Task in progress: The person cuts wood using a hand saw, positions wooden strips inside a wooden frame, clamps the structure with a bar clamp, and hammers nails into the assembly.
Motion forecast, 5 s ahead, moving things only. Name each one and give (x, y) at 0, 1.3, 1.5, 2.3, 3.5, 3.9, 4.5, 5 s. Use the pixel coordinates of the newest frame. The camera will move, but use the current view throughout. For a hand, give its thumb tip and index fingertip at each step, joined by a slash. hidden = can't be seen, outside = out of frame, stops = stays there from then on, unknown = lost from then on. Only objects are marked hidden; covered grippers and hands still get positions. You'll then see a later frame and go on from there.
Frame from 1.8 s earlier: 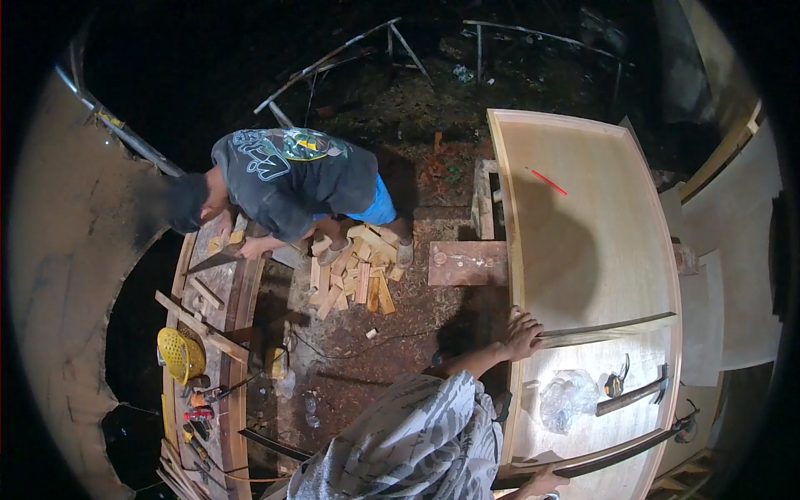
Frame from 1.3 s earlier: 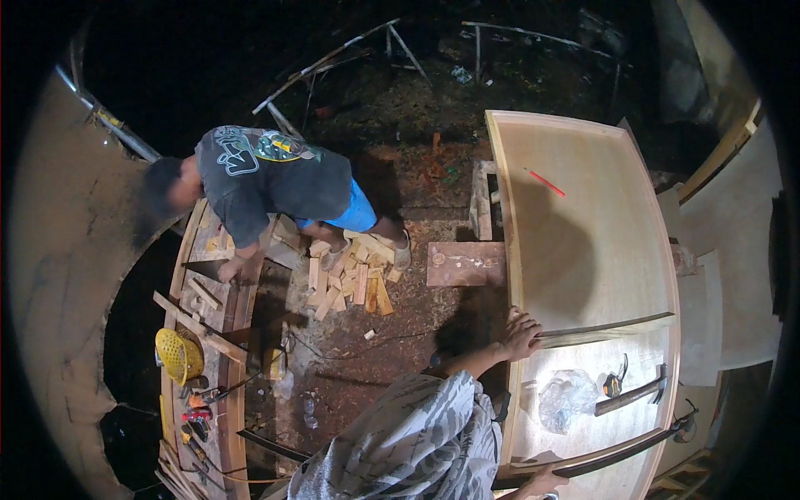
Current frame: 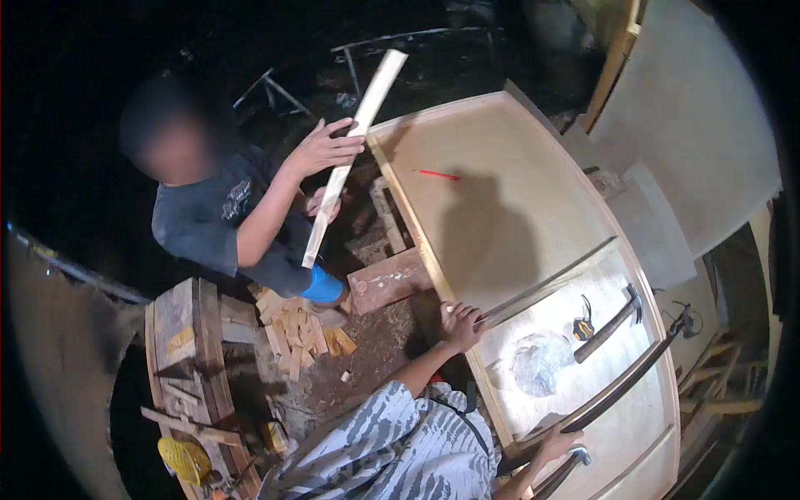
long metal bar clamp: (610, 399) (614, 395) (614, 396) (615, 398) (630, 397) stops

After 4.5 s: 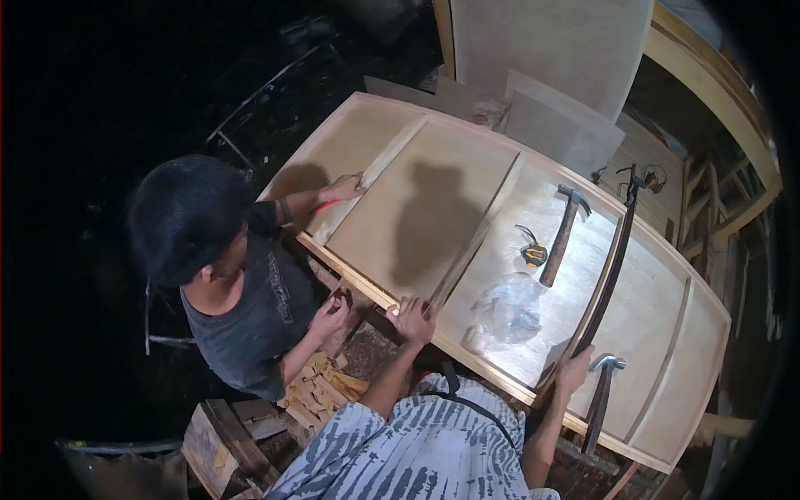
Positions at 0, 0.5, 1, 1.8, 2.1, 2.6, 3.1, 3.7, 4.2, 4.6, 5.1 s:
claw hammer with shiny head and dark handle: (599, 397) (599, 397) (599, 397) (603, 388) (618, 378) (497, 287) (375, 238) (342, 256) (351, 265) (354, 266) (500, 300)
pale wooden strip: (368, 177) (368, 177) (368, 177) (368, 177) (368, 177) (382, 180) (390, 192) (393, 194) (390, 194) (387, 189) (387, 184)
left hand: (433, 307)/(425, 304) (434, 305)/(426, 304) (435, 306)/(429, 303) (432, 307)/(423, 301) (422, 298)/(412, 284) (331, 212)/(327, 214) (375, 230)/(372, 215) (376, 235)/(378, 216) (376, 239)/(378, 205) (373, 234)/(374, 207) (406, 245)/(396, 218)
right hand: (572, 349)/(587, 348) (572, 349)/(586, 348) (569, 353)/(587, 348) (591, 404)/(604, 406) (603, 391)/(604, 396) (493, 306)/(498, 304) (386, 264)/(394, 255) (356, 278)/(364, 269) (369, 288)/(372, 272) (372, 296)/(378, 282) (491, 329)/(509, 317)

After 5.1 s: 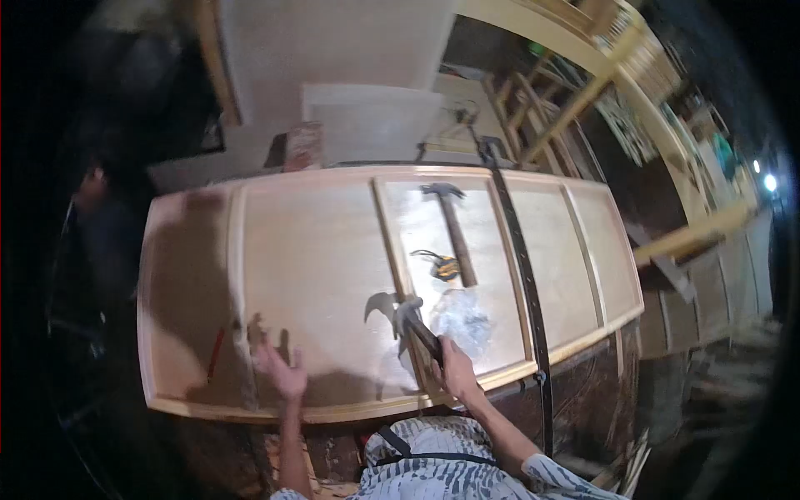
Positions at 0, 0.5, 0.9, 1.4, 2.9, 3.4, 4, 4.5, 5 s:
claw hammer with shiny head and dark handle: (426, 337) (482, 324) (491, 330) stops
long metal bar clamp: (529, 287) (529, 287) (529, 287) (515, 289) (520, 285) (533, 296) (529, 301) stops
left hand: (300, 347)/(270, 329) (407, 268)/(380, 247) (514, 237)/(499, 215) (504, 346)/(511, 331) (515, 355)/(521, 353) (501, 346)/(508, 335) (509, 360)/(523, 358) stops
right hand: (435, 361)/(440, 340) (484, 345)/(494, 329) (505, 350)/(511, 334) (513, 404)/(508, 410) (514, 401)/(509, 407) (538, 400)/(537, 407) (534, 403)/(530, 407) (526, 403)/(525, 409) (523, 403)/(523, 410)

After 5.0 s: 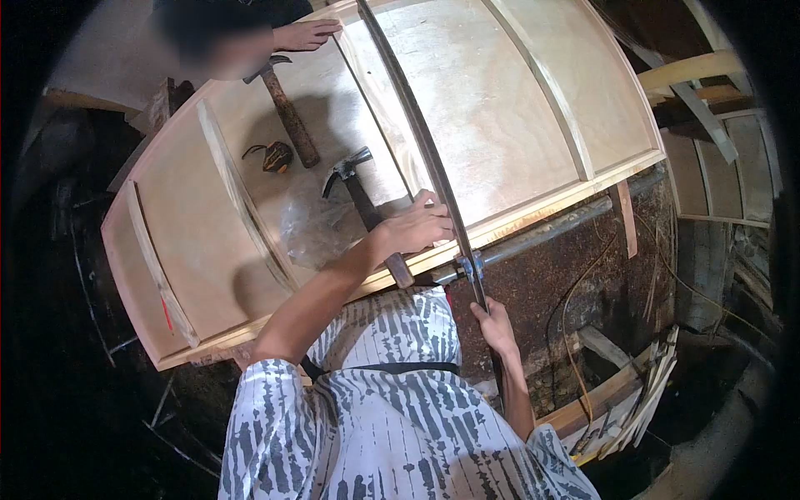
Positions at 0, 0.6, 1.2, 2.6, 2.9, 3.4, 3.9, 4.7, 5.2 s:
long metal bar clamp: (434, 160) (426, 150) (433, 149) (424, 133) (424, 115) (407, 126) (399, 147) stops
left hand: (432, 243)/(453, 241) (432, 246)/(452, 236) (426, 220)/(455, 218) (379, 41)/(398, 13) (424, 130)/(437, 136) (411, 140)/(413, 140) (428, 221)/(446, 219) (436, 234)/(432, 237) (438, 233)/(431, 237)
right hand: (473, 304)/(475, 313) (470, 302)/(471, 304) (467, 304)/(469, 310) (469, 308)/(469, 311) (468, 308)/(468, 312) (472, 307)/(471, 304) (458, 311)/(459, 308) stops

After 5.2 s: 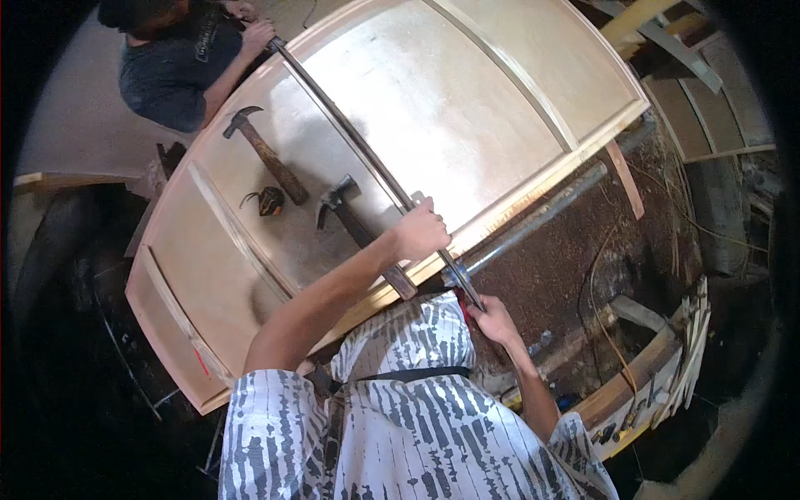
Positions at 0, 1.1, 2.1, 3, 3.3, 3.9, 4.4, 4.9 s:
right hand: (471, 308)/(471, 308) (473, 259)/(479, 244) (457, 251)/(454, 245) (453, 253)/(455, 243) stops

